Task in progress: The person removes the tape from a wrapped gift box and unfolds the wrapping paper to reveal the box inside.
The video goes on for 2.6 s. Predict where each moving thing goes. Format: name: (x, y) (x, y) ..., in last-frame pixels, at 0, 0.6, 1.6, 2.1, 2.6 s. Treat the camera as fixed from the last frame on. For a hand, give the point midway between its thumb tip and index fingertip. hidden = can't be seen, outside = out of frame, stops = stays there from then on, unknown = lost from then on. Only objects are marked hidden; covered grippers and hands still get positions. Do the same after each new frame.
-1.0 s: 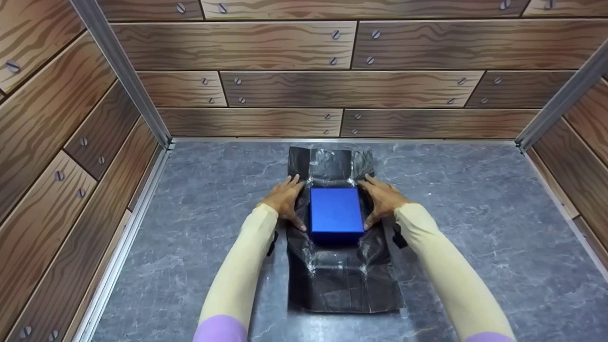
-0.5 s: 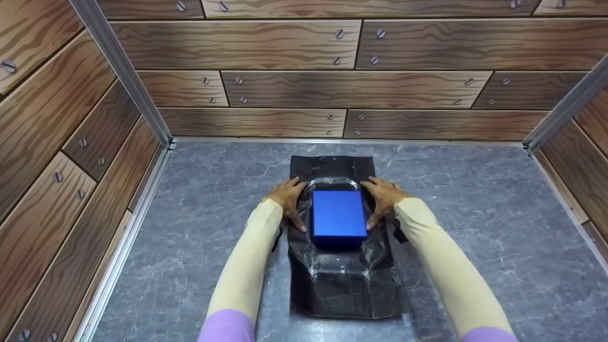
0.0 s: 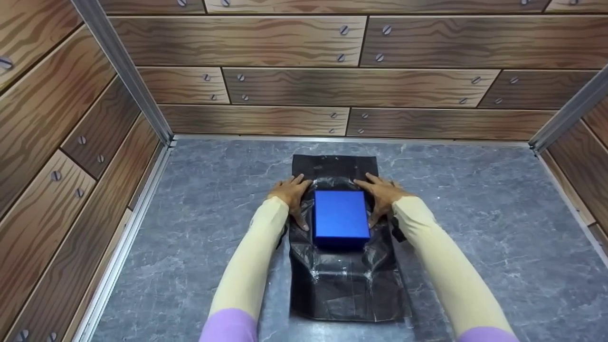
left hand: (317, 207) (320, 212) (316, 255) stops

